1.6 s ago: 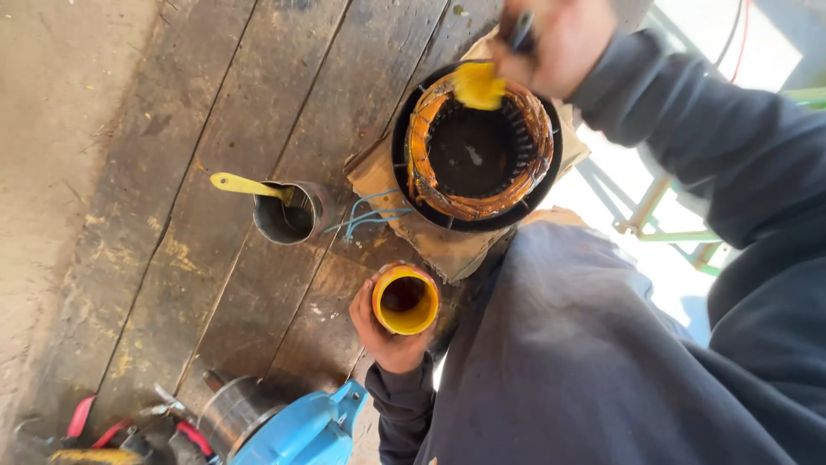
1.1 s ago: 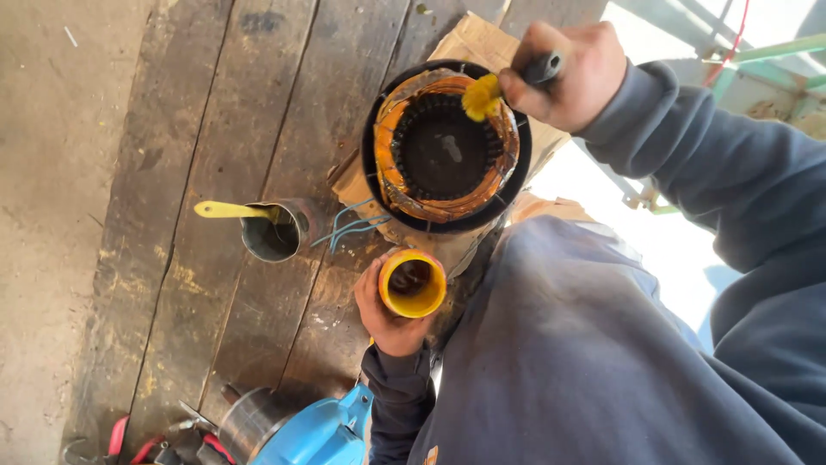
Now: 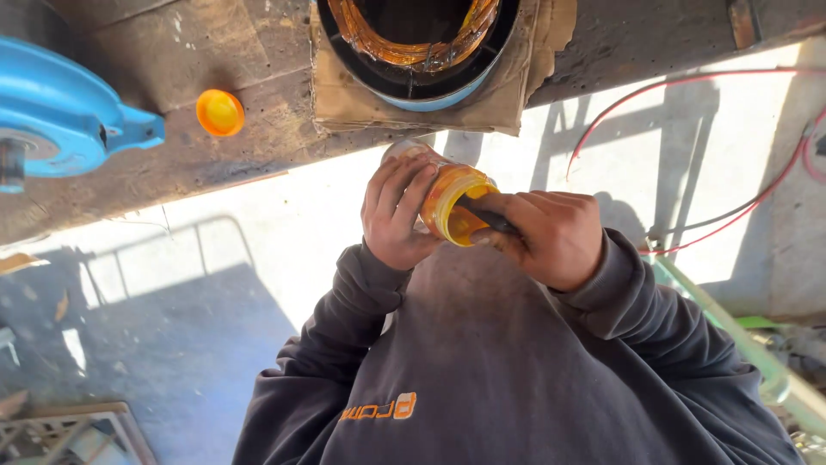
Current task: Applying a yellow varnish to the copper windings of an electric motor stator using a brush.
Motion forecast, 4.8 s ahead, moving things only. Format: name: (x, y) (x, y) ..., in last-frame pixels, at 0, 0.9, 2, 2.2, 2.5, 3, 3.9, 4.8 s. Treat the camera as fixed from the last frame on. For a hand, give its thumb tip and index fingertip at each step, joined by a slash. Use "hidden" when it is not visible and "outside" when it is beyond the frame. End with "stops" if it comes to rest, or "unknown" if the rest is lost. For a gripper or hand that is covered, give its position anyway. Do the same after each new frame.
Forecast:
paintbrush with dark handle and yellow bristles: (480, 212) outside outside outside outside outside outside outside
varnish jar with yellow rim: (441, 195) (553, 120) (621, 30) (621, 26) (601, 42) (605, 57) (634, 65) (589, 54)
left hand: (459, 220)/(430, 166) (566, 152)/(519, 77) (640, 39)/(569, 13) (637, 34)/(563, 13) (624, 46)/(548, 42) (623, 67)/(543, 64) (659, 87)/(573, 69) (604, 76)/(554, 12)
right hand: (478, 240)/(485, 206) outside outside outside outside unknown

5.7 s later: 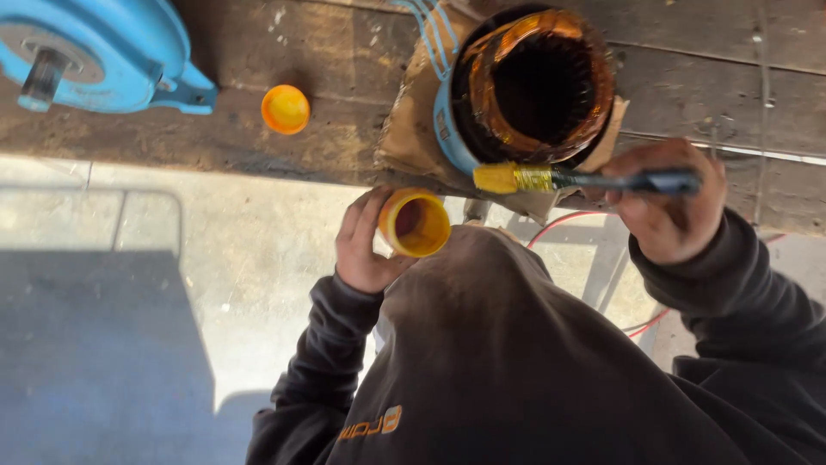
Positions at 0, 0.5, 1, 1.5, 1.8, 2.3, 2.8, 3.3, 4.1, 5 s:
paintbrush with dark handle and yellow bristles: (574, 180) (489, 232) (526, 211) (549, 95) (546, 112) (528, 139) (533, 72) (553, 94) stops
varnish jar with yellow rim: (412, 223) (445, 214) (450, 205) (428, 207) (419, 207) (419, 204) (404, 206) (373, 203) stops
left hand: (424, 246)/(387, 192) (462, 235)/(436, 187) (457, 226)/(428, 174) (445, 230)/(398, 182) (438, 229)/(389, 182) (440, 226)/(387, 175) (426, 228)/(375, 177) (404, 226)/(345, 181) (410, 222)/(357, 171) (404, 227)/(352, 175)
right hand: (618, 190)/(615, 164) (485, 256)/(497, 221) (547, 219)/(566, 201) (554, 105)/(579, 107) (553, 129)/(579, 123) (543, 161)/(555, 154) (536, 105)/(544, 99) (551, 79)/(556, 78) (539, 59)/(553, 53) (551, 45)/(550, 58)

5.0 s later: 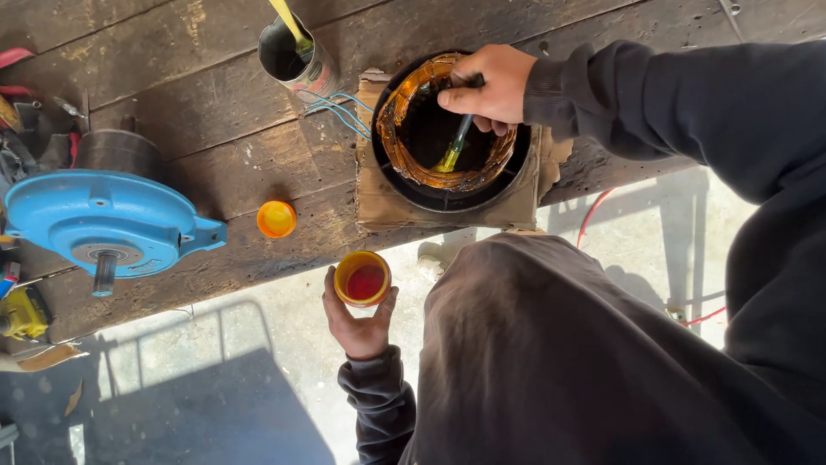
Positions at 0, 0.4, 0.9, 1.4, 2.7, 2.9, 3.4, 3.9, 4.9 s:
paintbrush with dark handle and yellow bristles: (463, 129) (449, 96) (428, 103) (460, 102) (460, 140) (460, 145) hidden hidden (501, 76)
varnish jar with yellow rim: (363, 280) (365, 283) (364, 285) (366, 288) (364, 285) (363, 284) (364, 287) (361, 289) (372, 255)
left hand: (398, 291)/(332, 271) (400, 293)/(333, 272) (399, 294)/(331, 278) (401, 293)/(333, 278) (400, 293)/(332, 275) (399, 292)/(330, 275) (401, 294)/(333, 278) (399, 295)/(329, 282) (400, 271)/(341, 234)
right hand: (439, 98)/(452, 99) (461, 134)/(473, 123) (436, 123)/(454, 104) (454, 125)/(467, 109) (446, 133)/(445, 119) (467, 147)/(458, 138) (464, 147)/(449, 142) (463, 142)/(467, 138) (541, 87)/(517, 88)

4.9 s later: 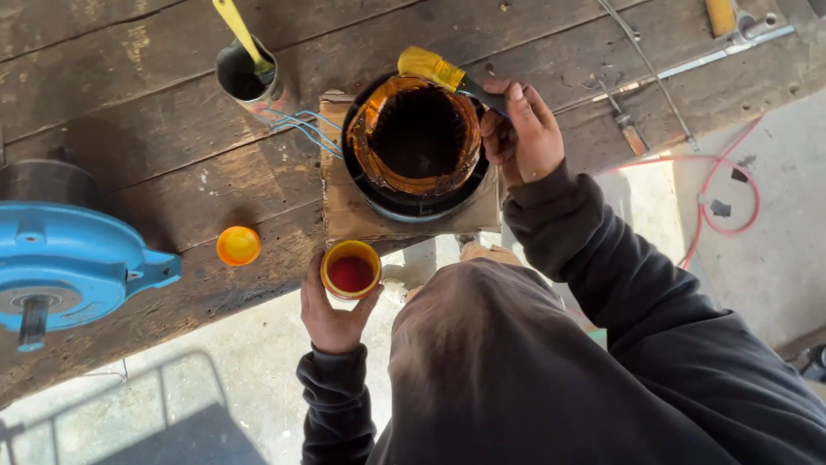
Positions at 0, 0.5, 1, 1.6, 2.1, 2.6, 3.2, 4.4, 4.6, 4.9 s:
paintbrush with dark handle and yellow bristles: (467, 87) (606, 119) (607, 193) (453, 218) (233, 304) (253, 285) (206, 317) (325, 294) (356, 302) (385, 303)
varnish jar with yellow rim: (350, 271) (305, 224) (281, 211) (314, 204) (197, 320) (212, 295) (212, 286) (304, 282) (333, 286) (364, 284)
left hand: (380, 286)/(317, 252) (342, 234)/(276, 222) (323, 217)/(256, 215) (375, 301)/(359, 278) (397, 433)/(394, 437) (355, 464)/(360, 456) outside (322, 290)/(281, 260) (349, 295)/(312, 266) (381, 298)/(347, 269)
right hand: (506, 96)/(483, 98) (627, 161)/(622, 151) (609, 240)/(613, 220) (455, 265)/(466, 248) (273, 327)/(270, 310) (292, 289)/(283, 283) (257, 343)/(247, 329) (336, 307)/(339, 284) (365, 319)/(365, 298) (393, 311)/(391, 295)

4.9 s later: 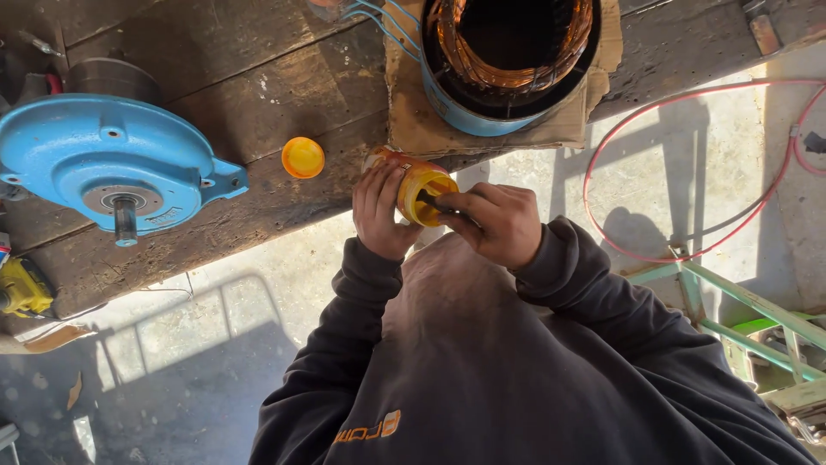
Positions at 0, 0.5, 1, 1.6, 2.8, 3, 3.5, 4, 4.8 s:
paintbrush with dark handle and yellow bristles: (440, 205) (538, 199) (596, 114) (493, 98) (483, 2) (469, 17) outside outside outside
varnish jar with yellow rim: (416, 187) (489, 198) (458, 155) (364, 142) (349, 148) (345, 143) (343, 144) (332, 134) (343, 135)
left hand: (431, 206)/(399, 167) (496, 215)/(467, 167) (476, 182)/(433, 134) (389, 169)/(341, 110) (373, 174)/(321, 115) (371, 169)/(318, 113) (368, 168)/(316, 112) (354, 160)/(307, 101) (364, 161)/(321, 99)
right hand: (448, 216)/(448, 196) (568, 191)/(565, 183) (657, 115)/(638, 115) (509, 80)/(510, 92) outside/(509, 3) outside outside outside outside

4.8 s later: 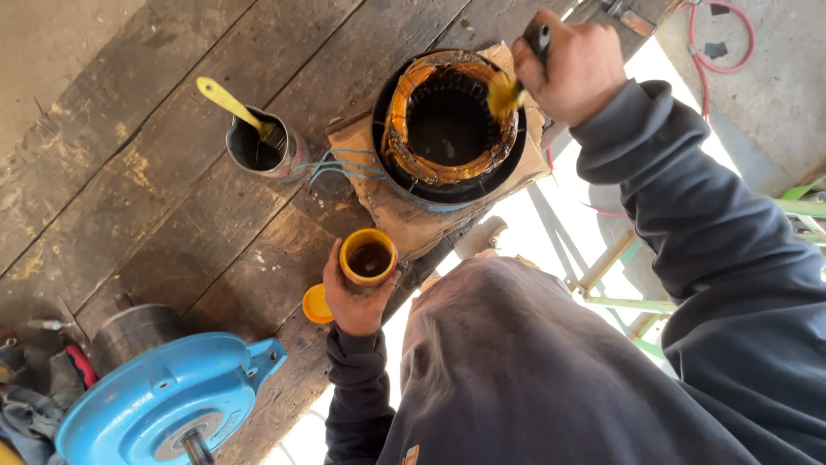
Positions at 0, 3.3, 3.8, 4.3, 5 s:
paintbrush with dark handle and yellow bristles: (520, 72) hidden (597, 26) (540, 44) (476, 64)
varnish jar with yellow rim: (368, 260) hidden (427, 252) (412, 268) (415, 266)

